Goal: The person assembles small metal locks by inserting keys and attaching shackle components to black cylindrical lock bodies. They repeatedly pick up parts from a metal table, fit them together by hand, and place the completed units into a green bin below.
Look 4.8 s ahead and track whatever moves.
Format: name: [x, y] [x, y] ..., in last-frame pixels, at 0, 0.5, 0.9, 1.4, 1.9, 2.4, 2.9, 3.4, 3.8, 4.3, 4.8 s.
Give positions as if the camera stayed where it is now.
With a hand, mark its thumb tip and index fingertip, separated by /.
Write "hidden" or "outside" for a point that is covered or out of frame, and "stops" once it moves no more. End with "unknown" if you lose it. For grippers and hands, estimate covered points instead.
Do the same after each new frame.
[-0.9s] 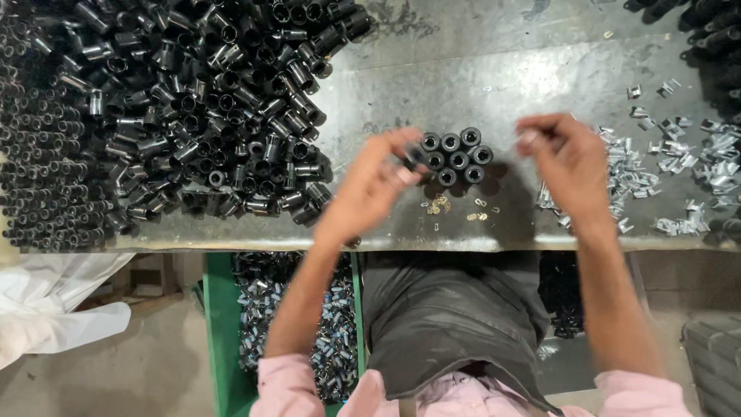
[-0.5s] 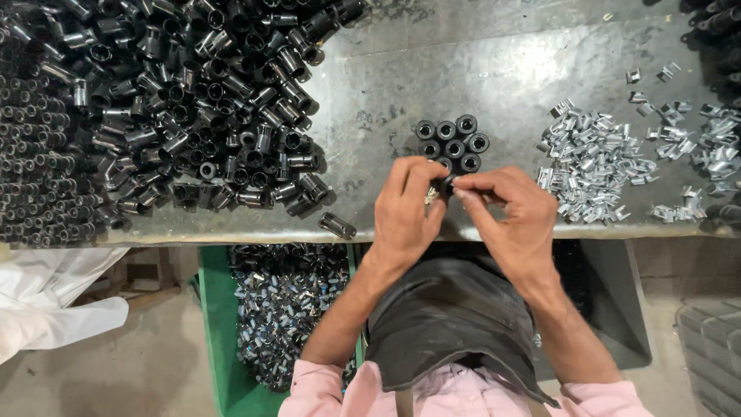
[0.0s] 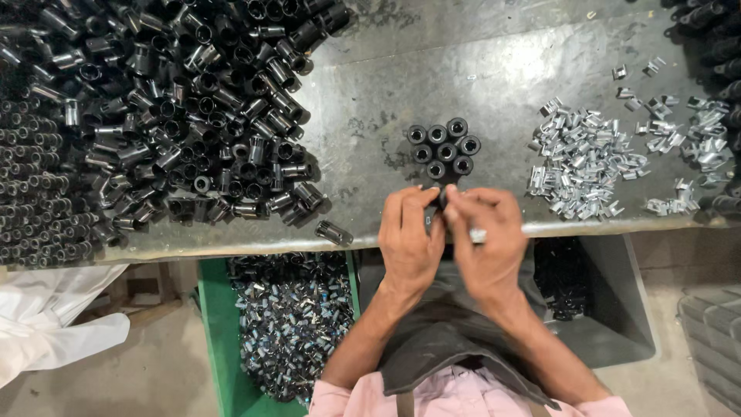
black cylindrical lock body: [440, 200] [404, 160] stops
black cylindrical lock body: [333, 233] [331, 230] [330, 228] [433, 215] [435, 211] [412, 177] stops
black cylindrical lock body: [335, 19] [335, 19] [335, 19] [335, 19] [335, 19] [335, 19] [381, 107] [425, 189] [439, 202] [406, 178] [391, 144]
small silver metal clip: hidden [553, 104] [549, 111] [466, 206] [445, 211] hidden hidden hidden hidden hidden hidden
small silver metal clip: hidden hidden hidden hidden hidden [538, 135] [544, 138] [453, 198] [450, 201] hidden hidden
left hand: [437, 212]/[431, 190] [375, 190]/[361, 156] [346, 235]/[332, 215] [436, 234]/[436, 201] [430, 221]/[425, 203] [414, 198]/[388, 174] [336, 30]/[340, 4] [426, 208]/[425, 174] [436, 209]/[436, 188] [408, 189]/[398, 171] [321, 23]/[308, 6]
right hand: [455, 208]/[457, 190] [550, 111]/[553, 101] [548, 110]/[549, 102] [477, 215]/[473, 204] [451, 221]/[452, 207] [530, 143]/[544, 133] [549, 144]/[550, 133] [463, 203]/[464, 189] [457, 203]/[458, 193] [493, 195]/[501, 175] [516, 159]/[530, 145]

